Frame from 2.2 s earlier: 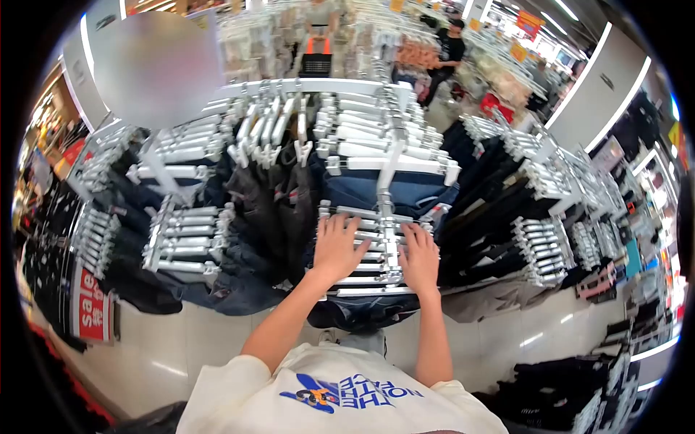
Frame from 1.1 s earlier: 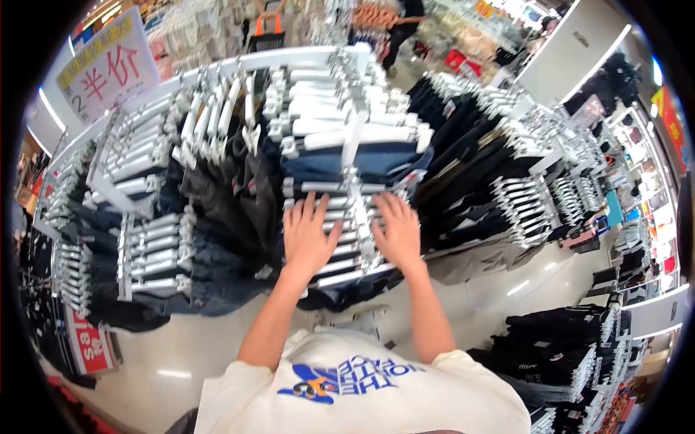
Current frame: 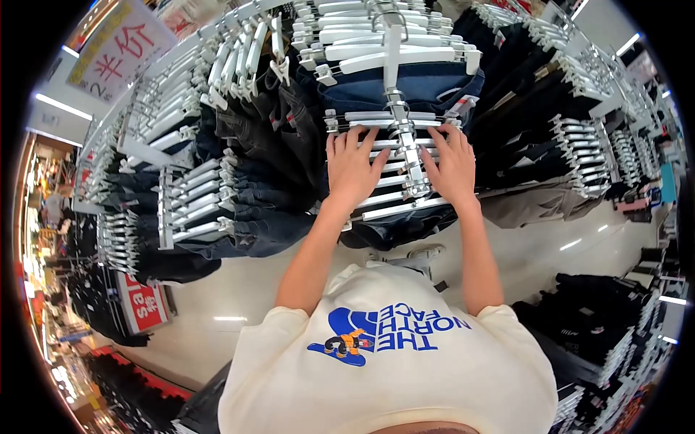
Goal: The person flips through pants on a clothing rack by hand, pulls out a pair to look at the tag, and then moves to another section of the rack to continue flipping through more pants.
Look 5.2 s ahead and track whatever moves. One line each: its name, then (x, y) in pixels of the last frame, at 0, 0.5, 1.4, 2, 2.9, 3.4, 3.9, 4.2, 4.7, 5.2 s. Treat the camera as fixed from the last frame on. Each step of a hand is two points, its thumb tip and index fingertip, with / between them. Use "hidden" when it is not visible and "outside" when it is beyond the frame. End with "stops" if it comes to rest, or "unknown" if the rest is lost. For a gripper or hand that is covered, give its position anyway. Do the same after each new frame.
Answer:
dark blue jeans on a white clip hanger: (400, 229) (400, 229) (400, 229) (400, 229) (400, 229) (400, 229) (400, 229) (423, 228) (420, 227) (415, 228)
bunch of jeans on white clip hangers: (400, 158) (401, 163) (402, 160) (402, 162) (394, 151) (398, 162) (405, 162) (408, 148) (434, 155) (421, 156)
left hand: (386, 152)/(376, 131) (384, 155)/(381, 141) (384, 157)/(388, 143) (385, 147)/(378, 140) (388, 172)/(378, 170) (386, 166)/(378, 164) (398, 191)/(389, 191) (396, 195)/(390, 196) (388, 193)/(379, 194) (377, 205)/(366, 187)
right hand: (422, 150)/(433, 130) (426, 152)/(440, 138) (426, 154)/(434, 148) (429, 159)/(437, 145) (427, 155)/(425, 137) (426, 181)/(420, 161) (420, 179)/(418, 173) (415, 169)/(418, 164) (443, 190)/(440, 188) (428, 181)/(430, 177)

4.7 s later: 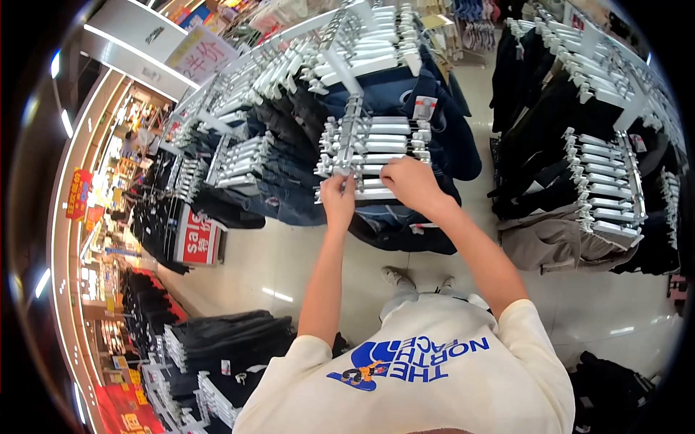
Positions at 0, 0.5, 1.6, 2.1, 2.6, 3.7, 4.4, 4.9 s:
left hand: (351, 179)/(348, 179) (342, 186)/(335, 170) (348, 192)/(339, 176) (347, 198)/(338, 181) (349, 202)/(336, 184) (358, 205)/(343, 196) (366, 204)/(353, 193) (363, 201)/(350, 190)
right hand: (385, 180)/(386, 178) (382, 173)/(387, 170) (392, 194)/(393, 185) (390, 201)/(393, 191) (394, 202)/(395, 189) (412, 231)/(425, 206) (421, 241)/(428, 230) (429, 245)/(431, 230)

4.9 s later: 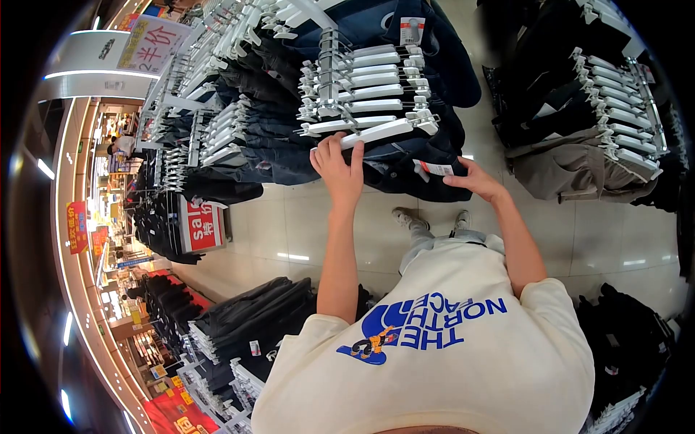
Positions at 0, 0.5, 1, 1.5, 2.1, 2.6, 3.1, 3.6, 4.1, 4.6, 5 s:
left hand: (360, 143)/(343, 133) (363, 146)/(342, 132) (362, 148)/(342, 135) (357, 143)/(344, 133) (358, 144)/(344, 134) (353, 148)/(339, 130) (335, 113)/(327, 95) (339, 114)/(331, 101) (338, 113)/(328, 101) (337, 108)/(329, 91) (338, 105)/(324, 82)
right hand: (442, 180)/(441, 164) (473, 197)/(476, 195) (471, 210)/(480, 207) (474, 218)/(479, 215) (491, 216)/(488, 213) (495, 222)/(492, 220) (496, 222)/(495, 219) (495, 229)/(495, 225) (500, 237)/(500, 235) (500, 235)/(501, 232) (497, 241)/(498, 239)

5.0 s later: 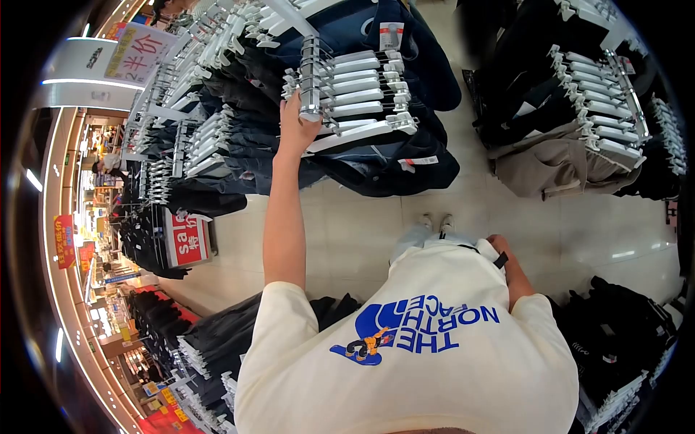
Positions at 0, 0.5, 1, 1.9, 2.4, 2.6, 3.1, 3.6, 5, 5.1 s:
left hand: (319, 112)/(306, 90) (321, 82)/(306, 80) (325, 84)/(313, 67) (318, 86)/(319, 71) (325, 84)/(311, 71) (326, 83)/(311, 68) (331, 89)/(319, 73) (319, 83)/(323, 77) (332, 93)/(325, 81) (337, 97)/(322, 78)
right hand: (483, 242)/(484, 240) (476, 246)/(478, 244) (468, 238)/(469, 237) (473, 222)/(474, 221) (474, 229)/(476, 230) (469, 238)/(471, 238) (468, 242)/(470, 240) (467, 249)/(469, 246) (464, 243)/(466, 240) (465, 242)/(466, 240)

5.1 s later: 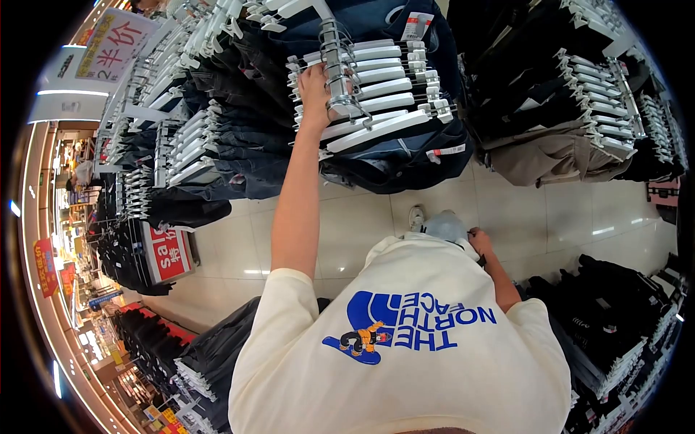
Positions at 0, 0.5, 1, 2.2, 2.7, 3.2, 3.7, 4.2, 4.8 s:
dark blue jeans on a white clip hanger: (400, 157) (400, 157) (400, 157) (400, 157) (400, 157) (400, 170) (394, 169) (387, 169) (382, 163)
left hand: (349, 89)/(332, 67) (352, 75)/(336, 73) (345, 77)/(330, 77) (346, 86)/(326, 66) (343, 90)/(326, 73) (342, 104)/(314, 71) (331, 108)/(312, 69) (339, 123)/(322, 78) (354, 124)/(337, 84)
right hand: (468, 233)/(468, 230) (465, 232)/(465, 228) (466, 232)/(467, 228) (387, 82)/(385, 75) (379, 87)/(383, 78) (370, 103)/(373, 80) (368, 98)/(374, 79) (371, 112)/(374, 81) (370, 107)/(373, 78)

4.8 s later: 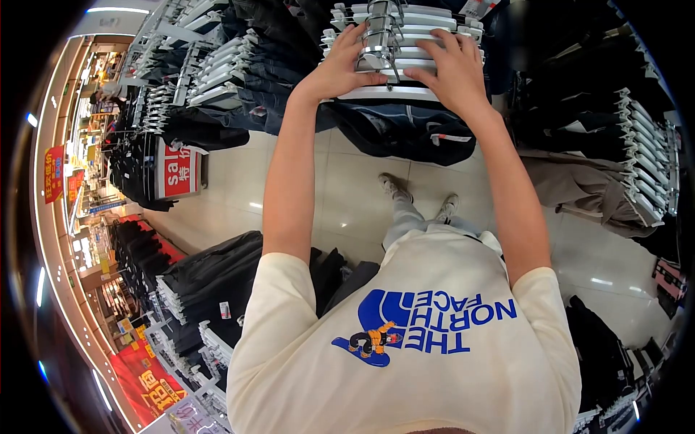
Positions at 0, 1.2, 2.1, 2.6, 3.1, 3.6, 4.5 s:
left hand: (387, 83)/(380, 39) (390, 78)/(377, 33) (390, 58)/(388, 45) (393, 70)/(387, 34) (374, 73)/(380, 37) (377, 74)/(377, 36) (395, 95)/(383, 38)
right hand: (409, 70)/(420, 43) (407, 71)/(407, 48) (409, 68)/(405, 49) (393, 86)/(403, 54) (395, 73)/(406, 47) (395, 73)/(405, 51) (415, 63)/(408, 45)

